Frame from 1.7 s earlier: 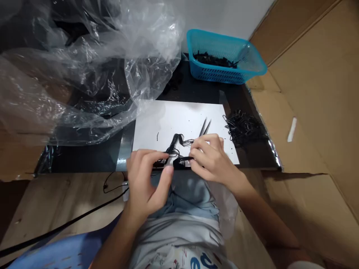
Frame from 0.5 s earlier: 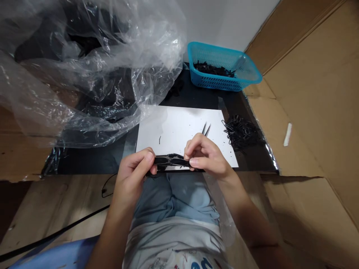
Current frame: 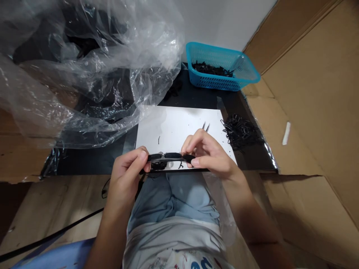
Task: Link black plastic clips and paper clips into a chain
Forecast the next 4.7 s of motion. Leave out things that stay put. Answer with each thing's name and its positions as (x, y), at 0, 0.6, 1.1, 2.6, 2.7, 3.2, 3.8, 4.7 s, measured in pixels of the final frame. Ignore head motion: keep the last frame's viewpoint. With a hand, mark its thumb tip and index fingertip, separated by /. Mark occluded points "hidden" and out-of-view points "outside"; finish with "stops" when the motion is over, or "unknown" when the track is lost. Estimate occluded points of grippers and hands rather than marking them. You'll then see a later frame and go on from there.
black tweezers: (205, 129) (205, 129) (205, 129) (205, 129) (205, 129) (205, 129) (199, 142) (208, 149)
left hand: (147, 151)/(144, 174) (172, 155)/(174, 156) (156, 152)/(157, 165) (166, 146)/(164, 159) (156, 144)/(156, 157) (148, 146)/(149, 158) (157, 156)/(157, 164) (164, 159)/(165, 166)
right hand: (190, 166)/(189, 153) (177, 153)/(179, 148) (185, 154)/(187, 142) (179, 152)/(179, 137) (181, 159)/(181, 139) (187, 151)/(186, 140) (202, 136)/(201, 134) (219, 151)/(204, 151)

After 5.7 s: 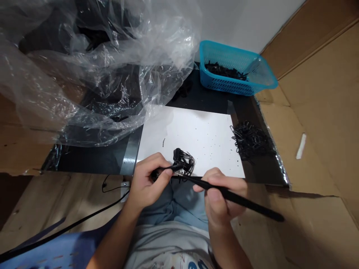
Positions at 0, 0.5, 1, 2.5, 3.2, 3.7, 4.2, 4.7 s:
black tweezers: (230, 196) (223, 198) (220, 193) (250, 189) (229, 208) (221, 198) (199, 171) (224, 190)
left hand: (171, 167)/(171, 177) (171, 168)/(171, 177) (171, 169)/(171, 179) (168, 169)/(166, 181) (169, 170)/(167, 181) (169, 171)/(166, 183) stops
right hand: (210, 188)/(212, 181) (204, 191)/(204, 182) (200, 187)/(200, 179) (227, 176)/(229, 175) (204, 197)/(206, 193) (202, 189)/(201, 185) (201, 166)/(200, 169) (207, 182)/(208, 173)

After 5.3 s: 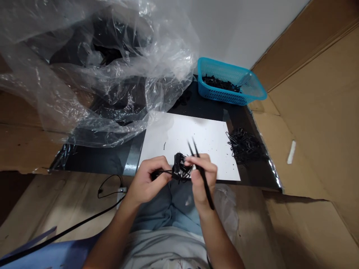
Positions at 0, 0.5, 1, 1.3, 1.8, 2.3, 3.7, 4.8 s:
black tweezers: (203, 175) (214, 203) (213, 203) (211, 201) (194, 179) (208, 206) (195, 210) (199, 210)
left hand: (171, 172)/(169, 182) (169, 172)/(166, 183) (170, 172)/(167, 183) (170, 172)/(166, 183) (166, 175)/(163, 185) (167, 174)/(163, 184) (167, 170)/(160, 180) (168, 171)/(163, 181)
right hand: (193, 172)/(190, 161) (196, 194)/(193, 200) (194, 194)/(191, 199) (194, 194)/(191, 197) (192, 177)/(197, 177) (195, 199)/(198, 201) (189, 200)/(183, 207) (190, 202)/(187, 204)

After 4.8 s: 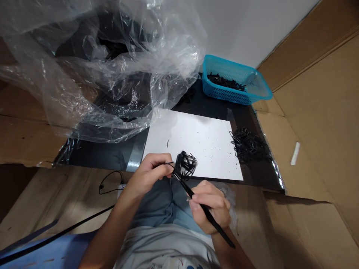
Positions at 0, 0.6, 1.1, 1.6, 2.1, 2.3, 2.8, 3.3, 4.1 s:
tangled chain of black clips: (183, 165) (184, 164) (181, 167) (180, 166) (181, 167) (180, 167) (179, 167) (179, 167) (174, 167)
black tweezers: (204, 208) (209, 204) (200, 178) (225, 178) (213, 195) (212, 190) (212, 192) (209, 193) (186, 177)
left hand: (172, 168)/(167, 178) (172, 170)/(167, 179) (169, 173)/(165, 181) (169, 170)/(164, 178) (168, 172)/(159, 178) (168, 173)/(159, 179) (167, 175)/(159, 179) stops
right hand: (194, 199)/(191, 201) (195, 194)/(195, 194) (206, 179)/(209, 180) (219, 187)/(224, 172) (194, 195)/(193, 187) (193, 187)/(193, 186) (191, 189)/(191, 190) (188, 190)/(188, 186) (183, 173)/(185, 174)

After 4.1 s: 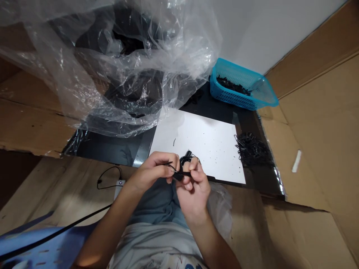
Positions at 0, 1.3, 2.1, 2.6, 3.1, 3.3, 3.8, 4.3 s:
tangled chain of black clips: (183, 164) (197, 167) (197, 166) (190, 170) (191, 169) (194, 168) stops
black tweezers: (194, 175) (236, 179) (246, 174) (212, 180) (212, 189) (213, 188) (218, 183) (221, 180)
left hand: (176, 173)/(167, 176) (196, 172)/(190, 180) (187, 165)/(186, 165) (186, 167)/(185, 168) (193, 168)/(191, 165) (189, 162)/(188, 167) (180, 154)/(180, 159) (185, 166)/(184, 166)
right hand: (191, 171)/(193, 172) (212, 170)/(215, 166) (227, 162)/(230, 159) (196, 170)/(198, 162) (198, 173)/(204, 169) (200, 173)/(208, 172) (204, 167)/(211, 166) (206, 167)/(212, 164)

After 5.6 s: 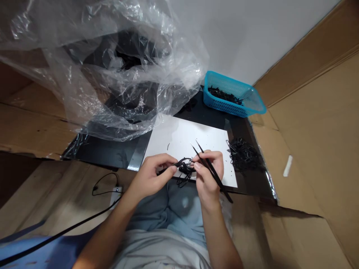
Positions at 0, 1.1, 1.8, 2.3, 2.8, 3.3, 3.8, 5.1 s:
tangled chain of black clips: (184, 169) (182, 171) (182, 173) hidden (283, 0) (264, 21) (262, 26) (274, 6)
black tweezers: (213, 172) (210, 195) (213, 186) hidden hidden outside outside hidden
left hand: (176, 167)/(178, 166) (174, 164)/(168, 171) (176, 170)/(177, 174) unknown
right hand: (196, 163)/(202, 157) (195, 186)/(196, 180) (198, 174)/(200, 163) unknown

